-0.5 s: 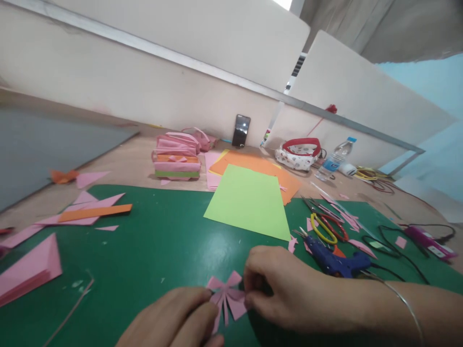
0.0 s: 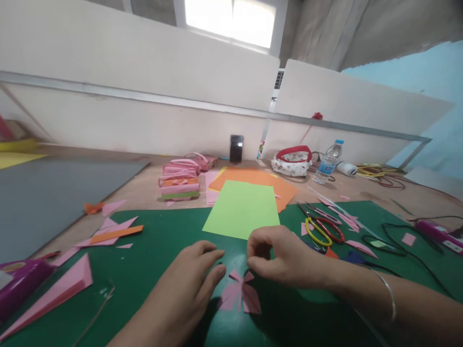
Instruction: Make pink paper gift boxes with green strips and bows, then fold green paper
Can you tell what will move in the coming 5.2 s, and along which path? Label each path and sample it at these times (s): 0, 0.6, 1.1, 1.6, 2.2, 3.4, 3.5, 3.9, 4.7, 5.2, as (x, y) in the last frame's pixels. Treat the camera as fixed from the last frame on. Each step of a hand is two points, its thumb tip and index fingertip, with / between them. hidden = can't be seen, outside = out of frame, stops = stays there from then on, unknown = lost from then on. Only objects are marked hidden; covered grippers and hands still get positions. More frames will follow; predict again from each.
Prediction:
pink paper bow: (241, 290) (242, 298) (250, 270) (263, 240) (244, 237) (249, 241) (250, 242) (252, 244) (256, 245) (257, 245)
left hand: (220, 266)/(227, 257) (223, 278)/(232, 281) (240, 258)/(236, 259) (260, 239)/(260, 246) (251, 235)/(248, 248) (255, 242)/(249, 247) (255, 244)/(249, 246) (259, 252)/(252, 249) (260, 249)/(256, 254) (262, 250)/(255, 257)
right hand: (255, 262)/(254, 267) (254, 248)/(279, 257) (253, 264)/(248, 255) (258, 238)/(262, 234) (258, 244)/(254, 251) (258, 250)/(254, 251) (259, 251)/(255, 251) (259, 254)/(257, 252) (259, 257)/(257, 253) (260, 259)/(258, 256)

